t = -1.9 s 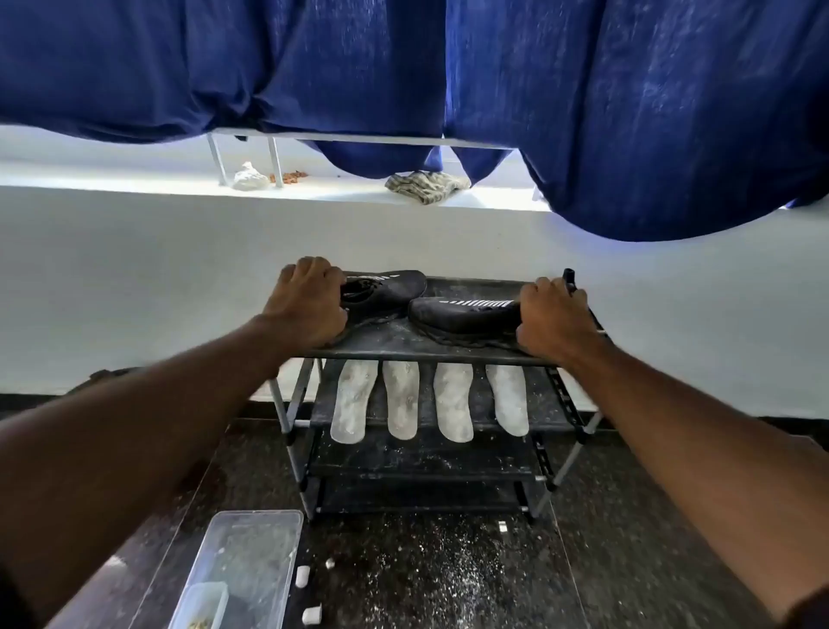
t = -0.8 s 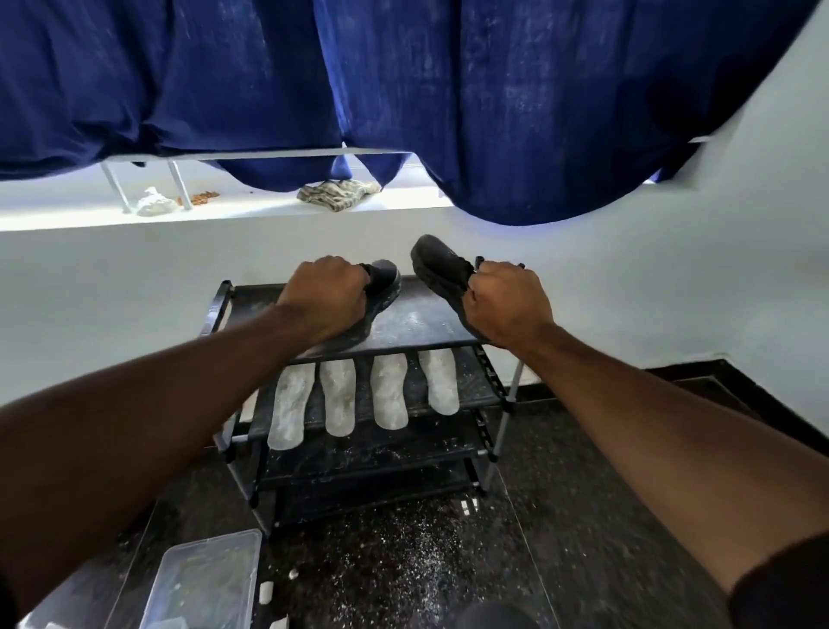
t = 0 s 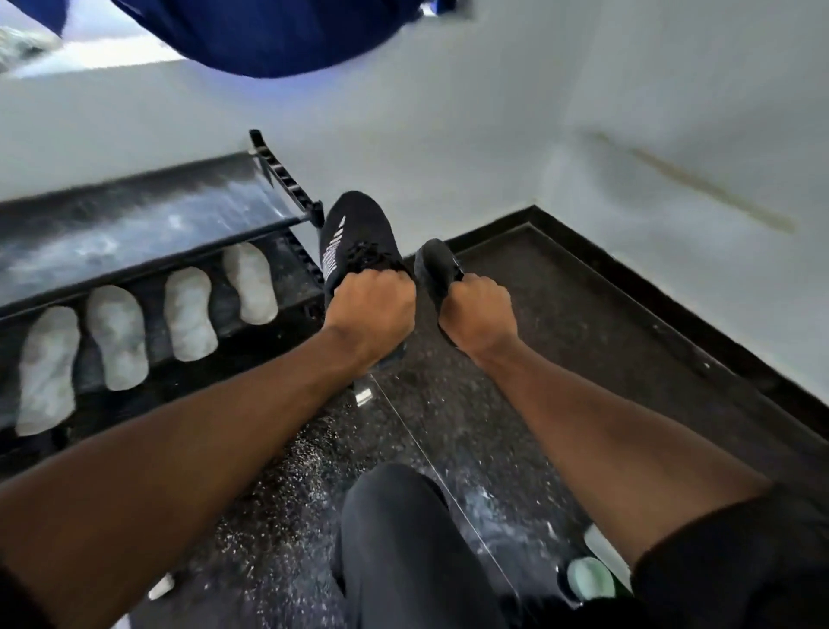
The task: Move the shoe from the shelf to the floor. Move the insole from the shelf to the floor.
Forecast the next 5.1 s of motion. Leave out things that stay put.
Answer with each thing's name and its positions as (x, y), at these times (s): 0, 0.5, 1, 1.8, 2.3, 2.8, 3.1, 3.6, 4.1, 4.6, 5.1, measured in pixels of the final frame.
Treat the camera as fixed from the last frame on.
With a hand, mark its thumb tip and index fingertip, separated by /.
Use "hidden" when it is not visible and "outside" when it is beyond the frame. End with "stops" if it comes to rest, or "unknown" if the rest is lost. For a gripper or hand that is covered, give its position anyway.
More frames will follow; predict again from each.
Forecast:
black sneaker with white stripes: (360, 259) (396, 333) (397, 380) (388, 394) (364, 430) stops
black sneaker with white stripes: (443, 279) (452, 339) (446, 385) (437, 390) (435, 404) stops
dusty white insole: (48, 370) (48, 370) (48, 370) (48, 370) (48, 370) (48, 370) (48, 370) (48, 370) (21, 389) (56, 471) (156, 522)
dusty white insole: (119, 337) (119, 337) (119, 337) (119, 337) (119, 337) (119, 337) (119, 337) (119, 337) (95, 349) (137, 423) (218, 486)
left hand: (397, 285)/(390, 287) (413, 346)/(410, 345) (400, 420)/(401, 407) (394, 392)/(385, 387) (251, 373)/(243, 378) (48, 453)/(50, 470) (25, 431)/(36, 452) (11, 422)/(14, 443) (24, 432)/(14, 451) (75, 521)/(79, 538) (173, 576)/(175, 579)
right hand: (457, 297)/(461, 299) (455, 356)/(458, 356) (441, 396)/(440, 397) (402, 392)/(409, 388) (258, 363)/(269, 365) (85, 417)/(103, 411) (69, 399)/(94, 402) (113, 366)/(130, 364) (146, 379)/(142, 382) (198, 460)/(192, 462) (263, 521)/(262, 516)

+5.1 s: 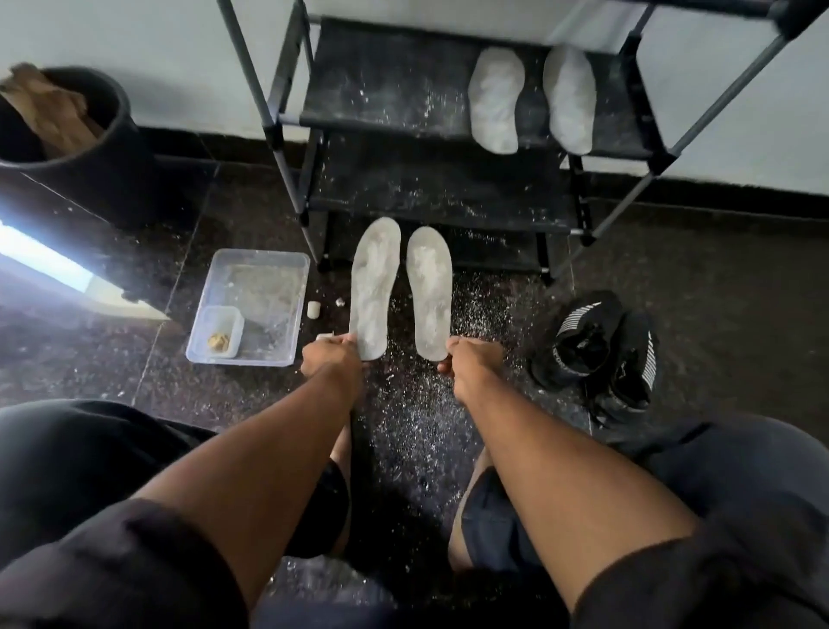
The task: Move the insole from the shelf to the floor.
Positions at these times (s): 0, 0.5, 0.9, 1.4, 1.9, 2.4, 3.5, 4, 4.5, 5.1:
dusty white insole: (373, 288) (372, 310) (370, 317) (372, 307) (370, 311) (371, 318) stops
dusty white insole: (430, 293) (414, 315) (410, 319) (409, 315) (409, 315) (408, 317) stops
dusty white insole with blunt toe: (496, 100) (496, 100) (496, 100) (496, 100) (496, 100) (496, 100) (496, 100) (497, 99) (500, 118) (500, 131)
dusty white insole: (570, 99) (570, 99) (570, 99) (570, 99) (570, 99) (570, 99) (570, 99) (572, 97) (568, 126) (564, 143)
left hand: (355, 340)/(356, 343) (353, 349)/(352, 348) (353, 362)/(353, 361) (343, 341)/(334, 349) (338, 360)/(328, 367) (346, 372)/(340, 377) (473, 141)/(471, 164) (476, 124)/(477, 141) (484, 153)/(481, 167) (486, 151)/(483, 149)
right hand: (450, 350)/(448, 345) (431, 362)/(429, 356) (427, 370)/(427, 366) (437, 305)/(432, 304) (439, 313)/(440, 315) (416, 333)/(421, 331) (545, 177)/(545, 191) (588, 143)/(588, 154) (590, 183)/(590, 191) (583, 175)/(589, 179)

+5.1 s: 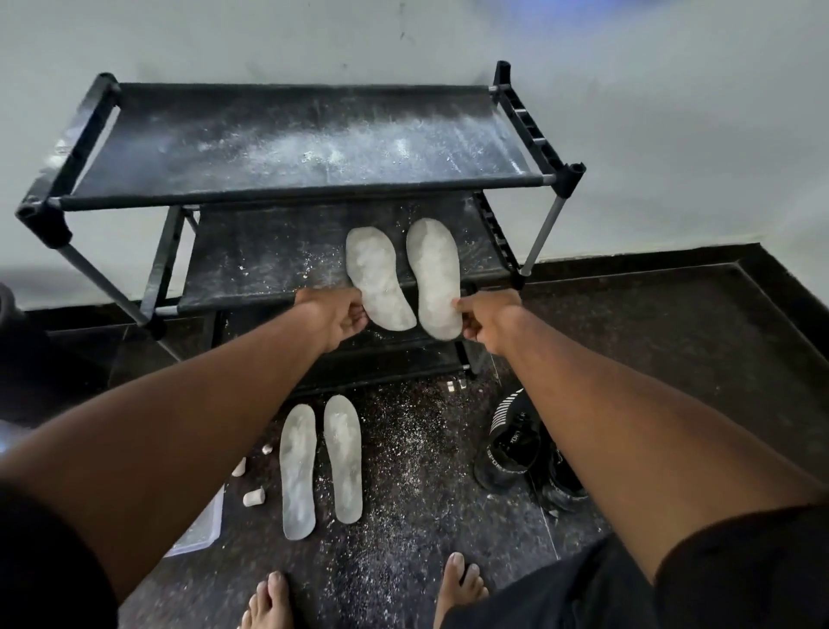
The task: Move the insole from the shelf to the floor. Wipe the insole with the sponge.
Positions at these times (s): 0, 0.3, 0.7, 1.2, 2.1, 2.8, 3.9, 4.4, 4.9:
dusty white insole with blunt toe: (377, 279) (387, 321) (388, 413) (384, 442) stops
dusty white insole: (435, 278) (441, 329) (441, 408) (428, 443) (423, 445) (417, 431) stops
small tan sponge: (126, 534) (126, 534) (126, 534) (126, 534) (126, 534) (126, 534) (126, 534) (117, 541) (153, 505)
left hand: (365, 303)/(361, 301) (373, 361)/(366, 363) (368, 455)/(368, 458) (370, 476)/(367, 475) (362, 476)/(358, 481) (204, 455)/(203, 451) (112, 543)/(110, 543) unknown
right hand: (452, 309)/(458, 311) (461, 372)/(465, 367) (462, 454)/(462, 447) (442, 474)/(442, 468) (444, 470)/(443, 470) (297, 440)/(293, 448) (163, 502)/(168, 497) (107, 517)/(108, 533) (95, 530)/(100, 544)

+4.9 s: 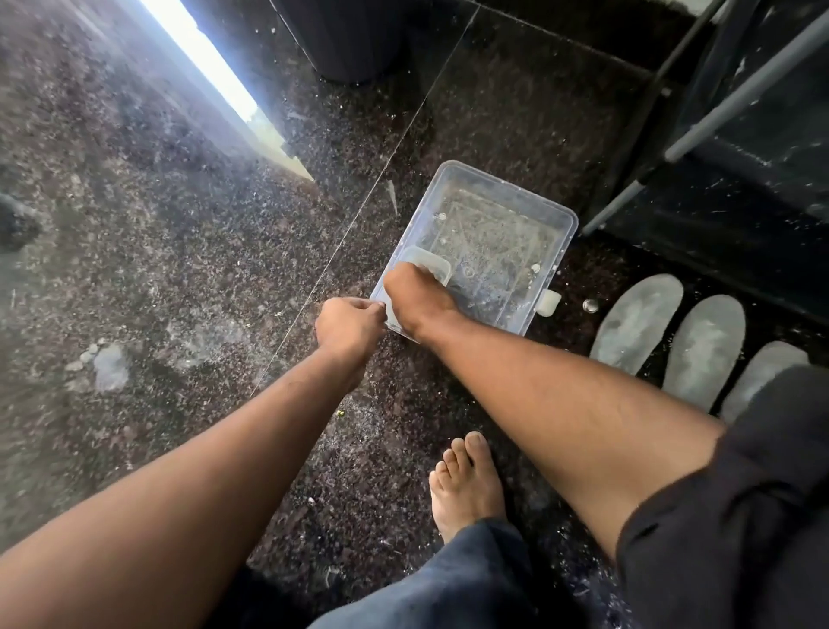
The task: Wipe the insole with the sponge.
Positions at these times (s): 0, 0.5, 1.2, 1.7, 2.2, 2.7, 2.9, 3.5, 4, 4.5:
dusty white insole: (631, 335) (631, 335) (631, 335) (630, 361) (636, 361) (646, 375) (651, 374) outside hidden hidden
small tan sponge: (451, 288) (509, 275) (646, 380) (628, 379) (657, 373) (656, 371) (687, 357) outside hidden hidden
left hand: (379, 309)/(387, 317) (492, 291)/(507, 302) (611, 348)/(596, 359) (604, 357)/(604, 359) (596, 365)/(600, 366) (609, 376)/(617, 376) (597, 366)/(616, 371) outside unknown
right hand: (404, 286)/(395, 299) (534, 281)/(523, 291) (666, 388)/(670, 377) (636, 387)/(643, 376) (681, 387)/(686, 370) (678, 387)/(681, 372) (715, 375)/(719, 357) unknown

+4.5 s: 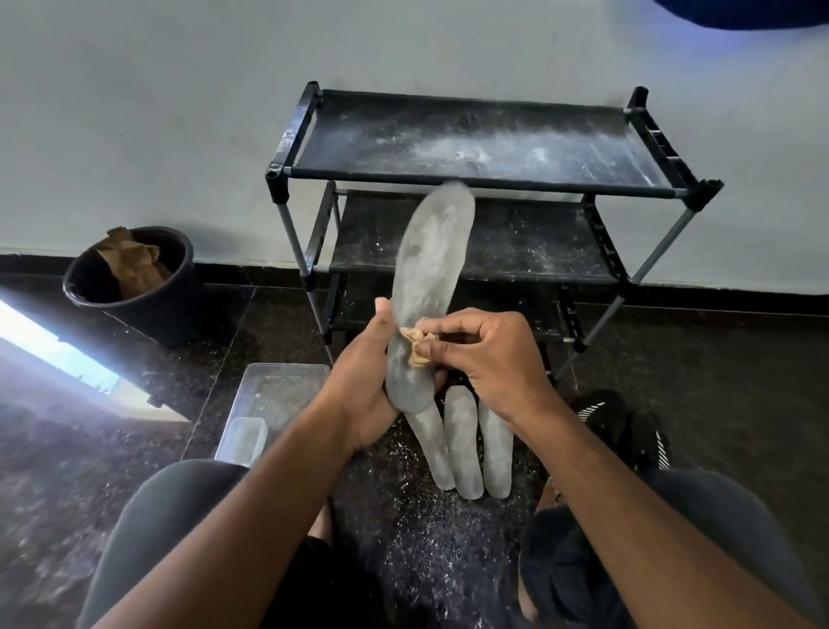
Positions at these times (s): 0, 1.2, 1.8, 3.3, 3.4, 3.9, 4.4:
dusty white insole: (426, 293) (431, 248) (432, 254) (419, 254) (406, 243) (420, 250) (420, 243)
small tan sponge: (416, 346) (396, 352) (397, 349) (398, 357) (414, 346) (403, 348) (423, 337)
left hand: (385, 299)/(439, 320) (385, 272)/(456, 286) (393, 276)/(455, 301) (374, 274)/(435, 286) (363, 270)/(426, 277) (374, 275)/(432, 288) (377, 276)/(436, 292)
right hand: (421, 346)/(423, 327) (404, 345)/(389, 344) (404, 340)/(393, 334) (406, 349)/(396, 351) (422, 341)/(411, 346) (408, 342)/(400, 338) (427, 336)/(415, 333)

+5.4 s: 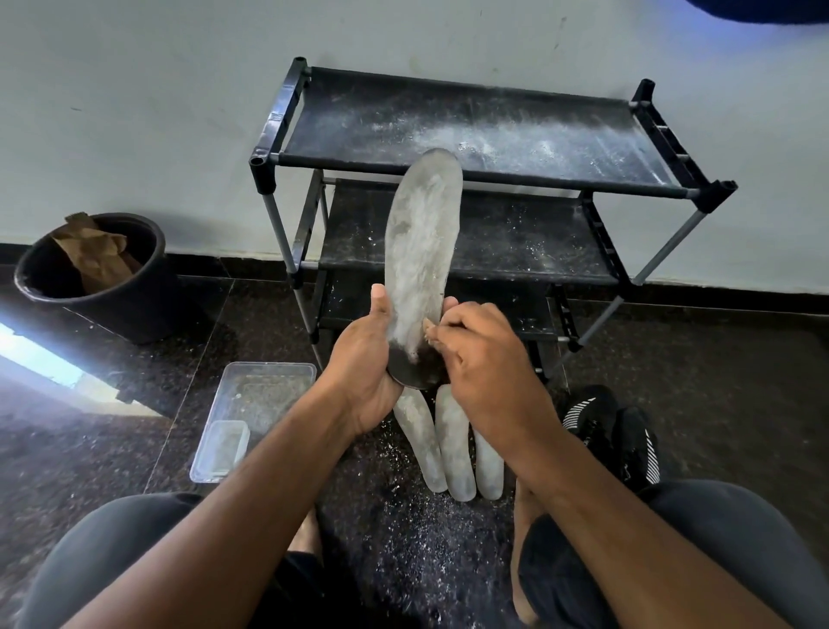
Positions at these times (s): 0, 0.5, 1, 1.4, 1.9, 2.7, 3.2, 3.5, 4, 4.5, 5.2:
dusty white insole: (420, 266) (415, 267) (394, 281) (408, 275) (412, 268) (405, 282) (410, 279) (383, 269) (379, 270) (384, 278) (381, 276)
small tan sponge: (430, 331) (404, 354) (392, 366) (401, 368) (411, 356) (399, 362) (399, 367) (398, 367) (406, 363) (387, 382) (400, 373)
left hand: (379, 288)/(440, 305) (364, 276)/(434, 299) (356, 278)/(428, 298) (368, 279)/(443, 307) (370, 280)/(443, 308) (369, 285)/(437, 309) (368, 282)/(438, 306) (344, 275)/(421, 292) (344, 278)/(419, 291) (348, 282)/(421, 298) (344, 270)/(413, 287)
right hand: (439, 337)/(432, 339) (413, 364)/(405, 365) (405, 374)/(396, 378) (413, 371)/(401, 371) (419, 358)/(411, 356) (409, 366)/(401, 367) (406, 365)/(400, 375) (399, 373)/(393, 372) (412, 362)/(408, 371) (392, 385)/(394, 399) (406, 377)/(405, 390)

